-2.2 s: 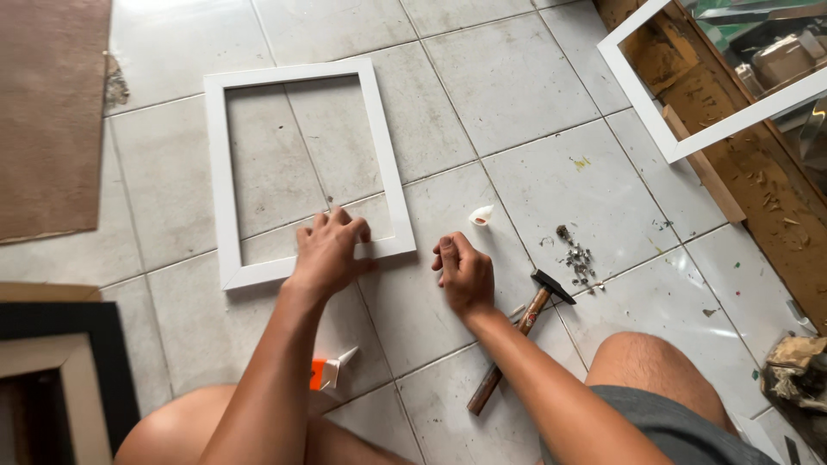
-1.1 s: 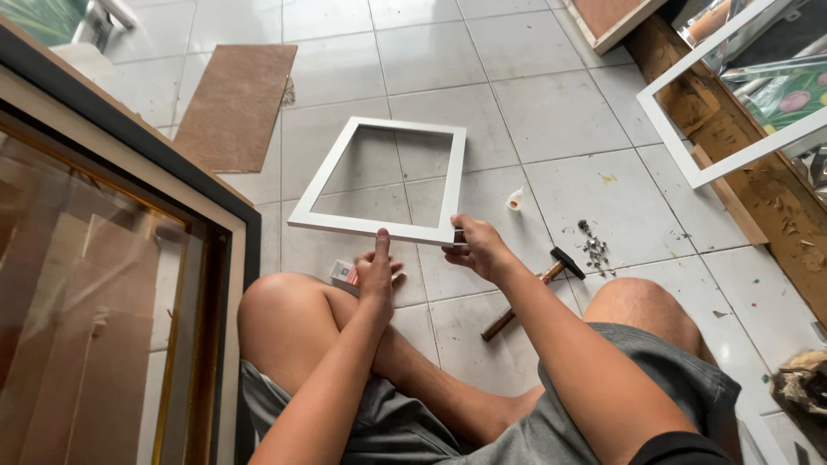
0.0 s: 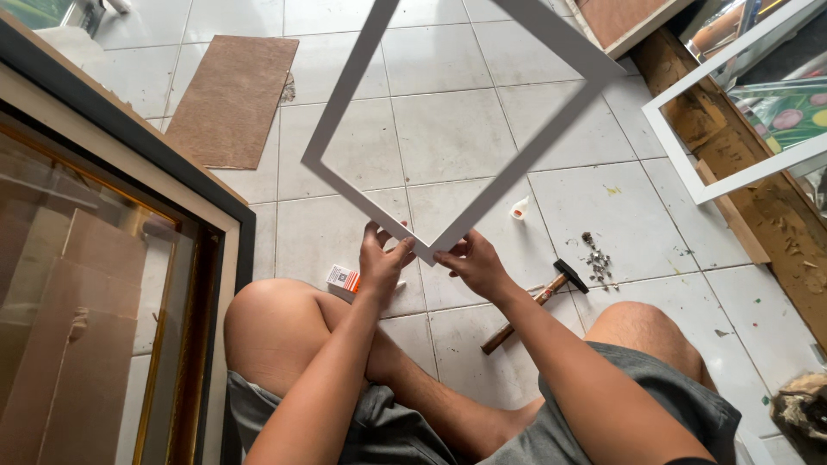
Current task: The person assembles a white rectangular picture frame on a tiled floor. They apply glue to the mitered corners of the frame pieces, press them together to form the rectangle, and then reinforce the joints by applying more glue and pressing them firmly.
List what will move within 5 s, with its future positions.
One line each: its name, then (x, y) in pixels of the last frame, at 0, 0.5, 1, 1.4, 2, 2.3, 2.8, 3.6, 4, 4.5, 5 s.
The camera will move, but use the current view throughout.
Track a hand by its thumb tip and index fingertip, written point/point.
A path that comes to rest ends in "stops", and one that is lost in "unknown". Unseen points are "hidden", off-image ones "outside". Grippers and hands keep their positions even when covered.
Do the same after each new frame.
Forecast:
white rectangular picture frame: (455, 110) (534, 168) (521, 177) (535, 194) (542, 161) (531, 162) (523, 153) (522, 171) (526, 187) (569, 241) (584, 259)
small white glue bottle: (518, 209) (518, 209) (518, 209) (518, 209) (518, 209) (518, 209) (518, 209) (518, 209) (518, 209) (481, 223) (467, 245)
left hand: (419, 240)/(390, 220) (426, 270)/(411, 200) (430, 260)/(426, 208) (430, 262)/(431, 211) (424, 241)/(435, 208) (424, 236)/(433, 207) (425, 241)/(432, 209) (427, 257)/(427, 227) (433, 261)/(433, 230) (434, 261)/(441, 233) (436, 261)/(446, 236)
right hand: (431, 263)/(443, 251) (432, 258)/(444, 256) (428, 258)/(427, 234) (430, 262)/(432, 236) (432, 262)/(431, 236) (429, 261)/(427, 237) (429, 258)/(425, 238) (463, 272)/(440, 245) (517, 221)/(554, 191) (477, 233)/(473, 231) (465, 260)/(464, 259)

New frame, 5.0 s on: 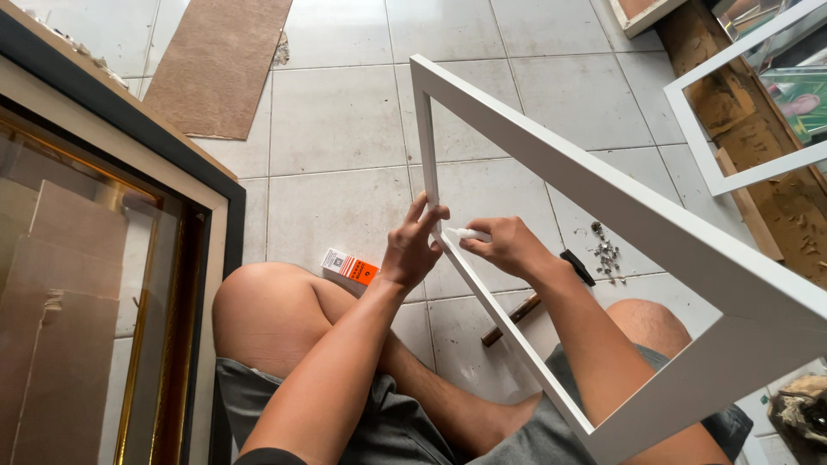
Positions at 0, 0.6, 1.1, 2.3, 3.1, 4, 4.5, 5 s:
white rectangular picture frame: (594, 252) (595, 252) (594, 252) (586, 243) (570, 230) (564, 220) stops

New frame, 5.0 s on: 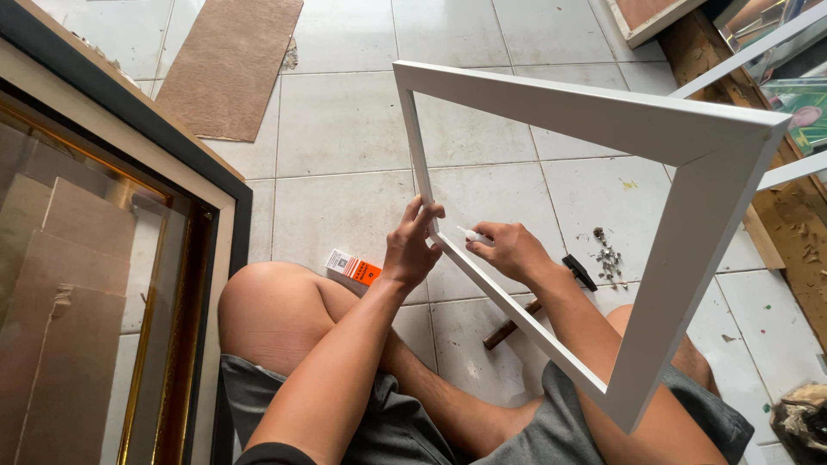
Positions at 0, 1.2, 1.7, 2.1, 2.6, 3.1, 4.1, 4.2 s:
white rectangular picture frame: (569, 222) (292, 263) (284, 293) (283, 294) (282, 295) stops
small white glue bottle: (476, 236) (483, 233) (493, 229) (487, 231) (489, 230) (490, 228) (505, 225) (501, 225)
left hand: (433, 253)/(442, 223) (440, 257)/(441, 234) (465, 264)/(440, 231) (465, 262)/(441, 230) (464, 262)/(439, 229) (462, 260)/(439, 227) stops
right hand: (475, 255)/(470, 249) (477, 253)/(474, 246) (475, 242)/(474, 242) (468, 244)/(469, 244) (471, 244)/(469, 242) (472, 241)/(472, 239) (502, 240)/(508, 217) (522, 243)/(529, 216)

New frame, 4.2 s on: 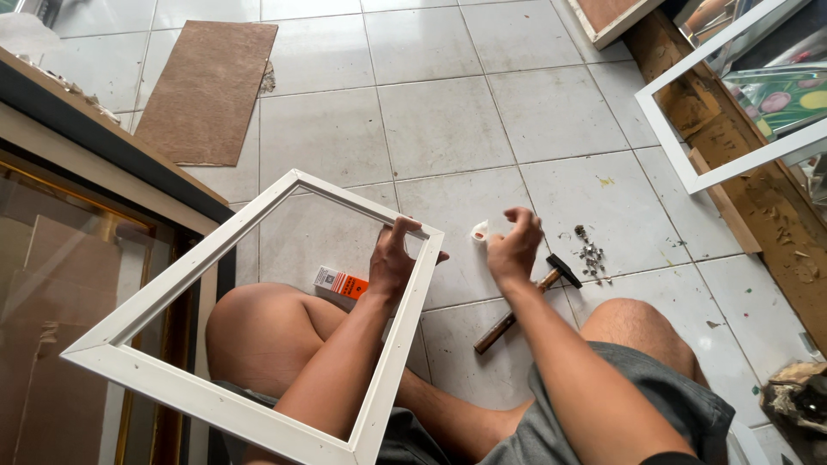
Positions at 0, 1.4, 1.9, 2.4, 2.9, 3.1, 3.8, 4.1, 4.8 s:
white rectangular picture frame: (269, 323) (426, 99) (418, 147) (465, 155) (446, 142) (398, 157) (433, 135) (424, 145) (402, 121)
left hand: (449, 264)/(420, 235) (408, 221)/(418, 226) (400, 220)/(402, 230) (423, 240)/(429, 221) (367, 215)/(390, 205) (314, 214)/(332, 211) (382, 212)/(405, 213) (346, 204)/(366, 200) (352, 205)/(364, 199)
right hand: (505, 247)/(509, 221) (486, 198)/(455, 216) (487, 188)/(456, 208) (492, 195)/(472, 203) (417, 222)/(423, 205) (489, 197)/(477, 184) (409, 251)/(406, 225) (482, 201)/(474, 194) (447, 231)/(439, 213)

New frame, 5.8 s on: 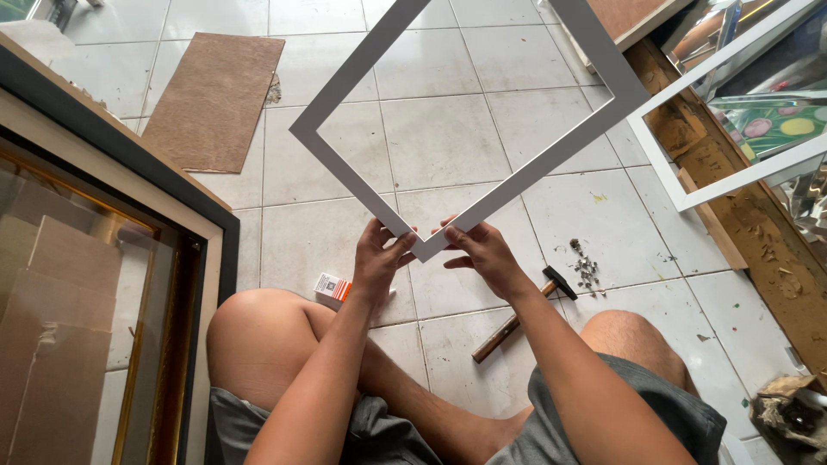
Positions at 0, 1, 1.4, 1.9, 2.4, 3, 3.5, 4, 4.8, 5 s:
white rectangular picture frame: (465, 103) (512, 148) (510, 195) (486, 181) (536, 249) (548, 269) stops
small white glue bottle: (479, 242) (479, 242) (479, 242) (479, 242) (478, 239) (447, 258) stops
left hand: (418, 240)/(403, 228) (415, 269)/(377, 205) (419, 270)/(415, 233) (414, 264)/(407, 240) (423, 272)/(421, 250) (424, 271)/(424, 252) (426, 273)/(426, 253) (428, 272)/(426, 253) stops
right hand: (445, 234)/(441, 231) (427, 261)/(431, 249) (418, 270)/(422, 254) (488, 250)/(494, 227) (470, 244)/(469, 245) (452, 277)/(446, 273) (445, 276)/(441, 273) stops

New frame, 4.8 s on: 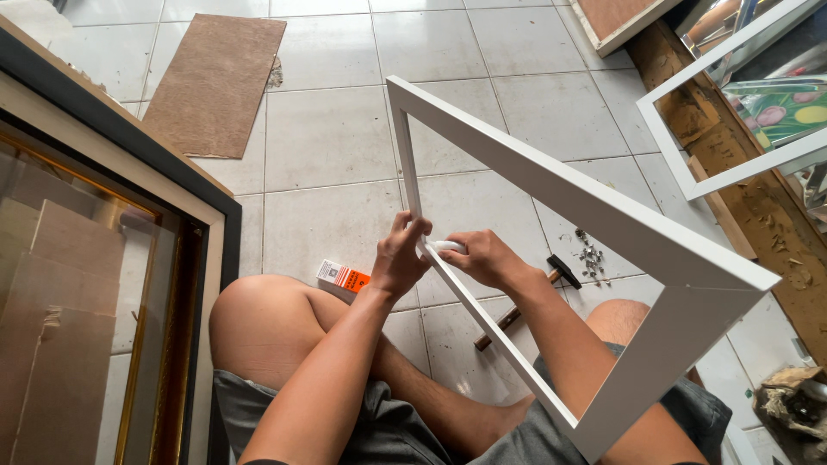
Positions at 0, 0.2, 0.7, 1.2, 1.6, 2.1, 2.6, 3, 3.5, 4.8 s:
white rectangular picture frame: (557, 257) (557, 257) (558, 255) (555, 248) (539, 238) (435, 250) (267, 318) (257, 325) stops

